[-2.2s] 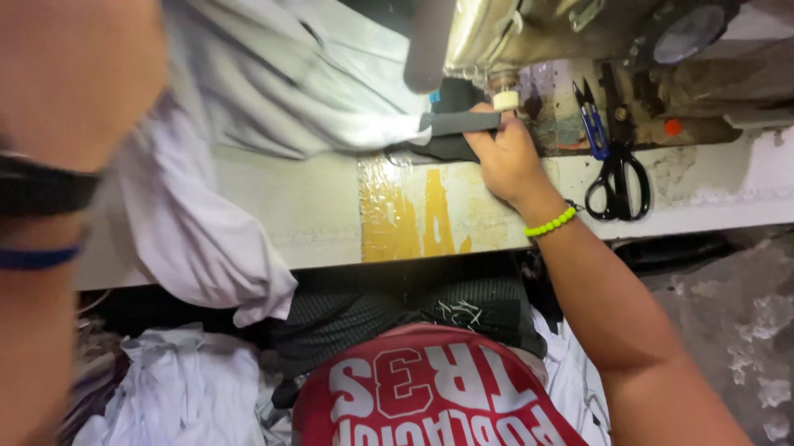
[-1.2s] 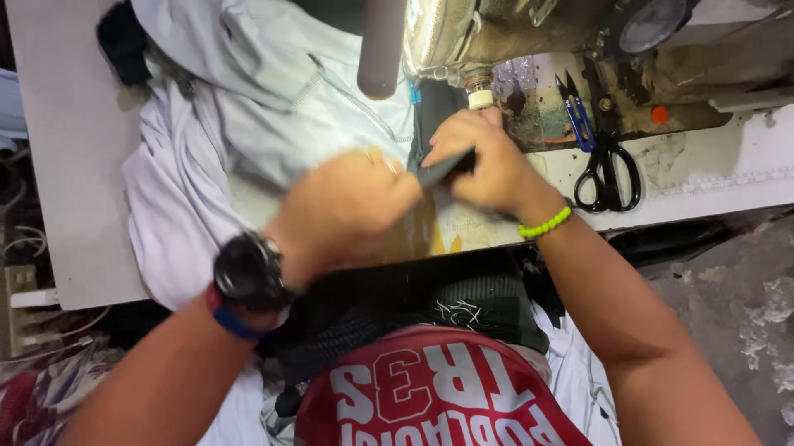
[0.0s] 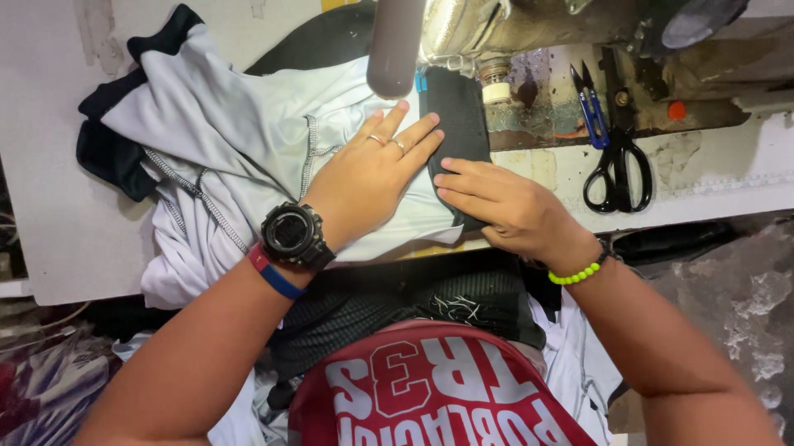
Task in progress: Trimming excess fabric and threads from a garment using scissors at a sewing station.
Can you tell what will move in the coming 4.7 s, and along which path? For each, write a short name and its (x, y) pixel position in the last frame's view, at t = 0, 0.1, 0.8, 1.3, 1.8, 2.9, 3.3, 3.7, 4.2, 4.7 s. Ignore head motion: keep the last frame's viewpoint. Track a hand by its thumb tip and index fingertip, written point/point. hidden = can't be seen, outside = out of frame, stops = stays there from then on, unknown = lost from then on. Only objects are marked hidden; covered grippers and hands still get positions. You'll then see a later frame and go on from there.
white shirt with black trim: (267, 155) (267, 153) (259, 137) (250, 107) (246, 91) (262, 127) (265, 121) (263, 150) (220, 94) (220, 79)
left hand: (410, 165)/(440, 130) (405, 169)/(434, 133) (392, 154)/(420, 133) (392, 114)/(406, 113) (382, 110)/(390, 86) (408, 161)/(399, 159) (352, 208)/(330, 164) (150, 263)/(146, 288) (377, 147)/(381, 132) (328, 150)/(321, 152)
right hand: (471, 206)/(439, 196) (472, 205)/(441, 196) (480, 192)/(437, 182) (469, 167)/(430, 149) (458, 146)/(425, 119) (431, 172)/(427, 154) (434, 160)/(431, 153) (447, 156)/(442, 158) (453, 139)/(451, 146) (449, 141)/(446, 144)

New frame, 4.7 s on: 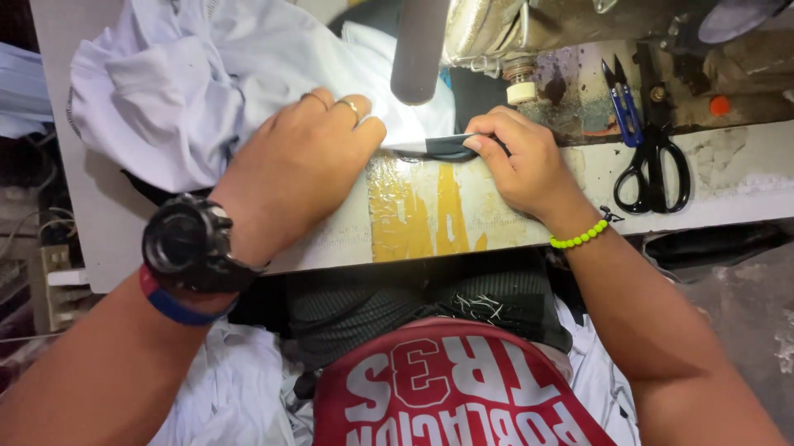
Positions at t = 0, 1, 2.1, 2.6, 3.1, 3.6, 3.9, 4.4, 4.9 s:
white shirt with black trim: (254, 81) (275, 139) (266, 150) (267, 151) (273, 150) (275, 153) (272, 154) (265, 150) (256, 142)
left hand: (354, 148)/(348, 149) (369, 233)/(374, 221) (367, 223)/(351, 236) (374, 225)/(372, 233) (381, 223)/(365, 224) (382, 226)/(364, 228) (434, 188)/(429, 185) (428, 163)/(417, 161) (427, 161)/(432, 139)
right hand: (474, 137)/(471, 140) (453, 195)/(446, 182) (448, 212)/(442, 184) (449, 211)/(443, 183) (450, 213)/(445, 186) stops

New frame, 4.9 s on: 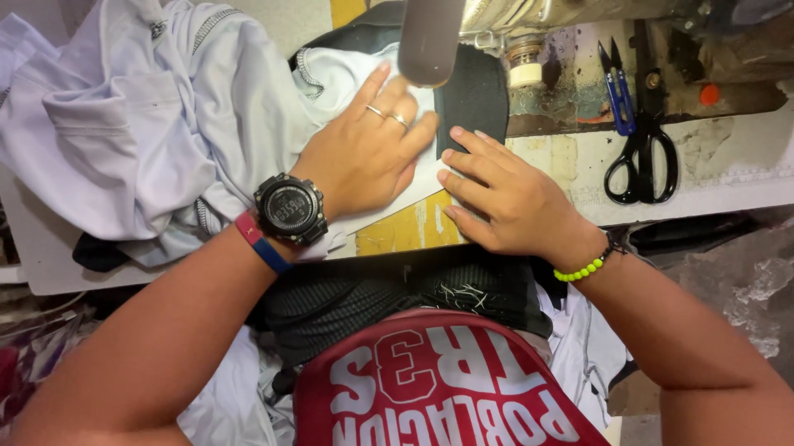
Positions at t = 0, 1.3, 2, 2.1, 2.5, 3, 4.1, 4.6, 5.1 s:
white shirt with black trim: (223, 124) (229, 120) (222, 122) (225, 120) (221, 122) (224, 115) (221, 33) (211, 65) (209, 68)
left hand: (418, 147)/(423, 124) (412, 163)/(447, 118) (397, 156)/(417, 128) (399, 160)/(429, 125) (399, 167)/(442, 121) (397, 160)/(433, 122) (424, 61)/(419, 61) (405, 126)/(445, 91) (401, 131)/(428, 111)
right hand: (447, 203)/(442, 175) (448, 208)/(444, 176) (446, 225)/(443, 179) (446, 226)/(443, 179) (447, 229)/(443, 181) (445, 215)/(444, 178) (438, 159)/(439, 121) (454, 154)/(440, 110) (449, 146)/(448, 123)

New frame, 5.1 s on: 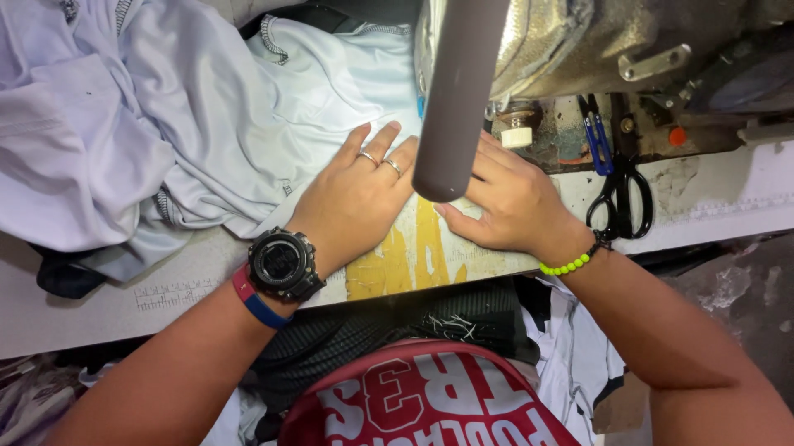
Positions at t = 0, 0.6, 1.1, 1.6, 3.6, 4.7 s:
white shirt with black trim: (192, 124) (187, 117) (189, 95) (181, 104) (173, 221) (170, 211)
blue thread snips: (597, 134) (597, 134) (597, 134) (597, 134) (597, 134) (415, 250)
left hand: (390, 179)/(416, 158) (393, 153)/(412, 127) (391, 138)/(409, 123) (402, 119)/(413, 114) (351, 233)/(364, 198) (391, 213)/(389, 230)
right hand: (438, 196)/(437, 173) (440, 189)/(445, 155) (442, 173)/(441, 129) (701, 165)/(748, 135) (667, 122)/(665, 138) (420, 261)/(431, 255)

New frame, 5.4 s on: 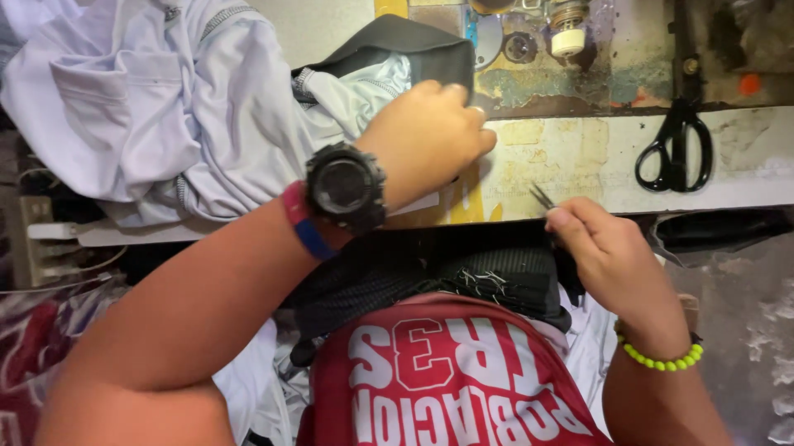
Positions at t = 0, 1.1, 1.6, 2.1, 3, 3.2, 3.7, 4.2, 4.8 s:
white shirt with black trim: (217, 118) (232, 98) (242, 100) (242, 95) (186, 121) (224, 139) (275, 70) (325, 124) (321, 103)
blue thread snips: (551, 207) (396, 214) (388, 212) (385, 212) (383, 314) (323, 395) (471, 299) (540, 196) (527, 200)
left hand: (461, 149)/(466, 149) (345, 155)/(326, 183) (358, 154)/(335, 180) (357, 157)/(333, 181) (355, 78)/(328, 142) (359, 85)/(333, 118) (132, 59)/(104, 126) (304, 152)/(303, 144) (408, 158)/(412, 147)
right hand: (557, 214)/(551, 235) (415, 220)/(407, 246) (402, 224)/(400, 234) (399, 220)/(396, 232) (388, 295)/(390, 283) (342, 370)/(345, 362) (422, 280)/(464, 289) (472, 188)/(509, 195) (501, 213)/(505, 222)

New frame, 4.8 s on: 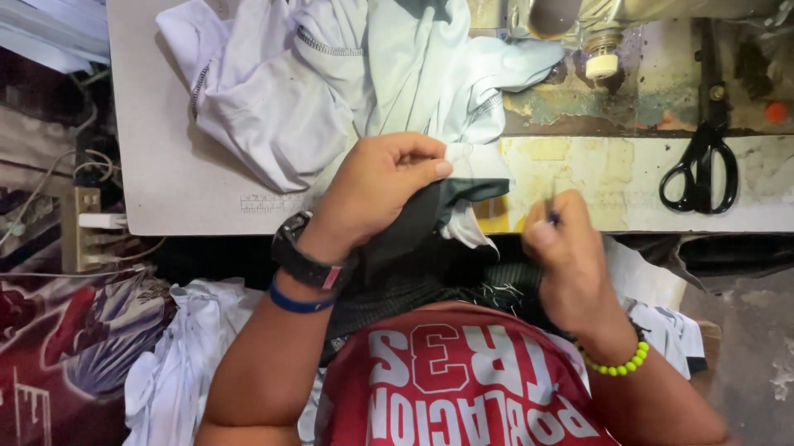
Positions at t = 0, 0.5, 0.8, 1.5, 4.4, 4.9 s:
white shirt with black trim: (366, 111) (373, 106) (376, 105) (374, 103) hidden outside
blue thread snips: (552, 211) (475, 206) (474, 205) (549, 194) hidden hidden
left hand: (442, 165)/(446, 156) (449, 177)/(449, 175) (456, 176)/(458, 177) (429, 194)/(437, 194) unknown
right hand: (528, 221)/(531, 230) (473, 216)/(475, 230) (471, 213)/(471, 229) (542, 208)/(535, 215) unknown

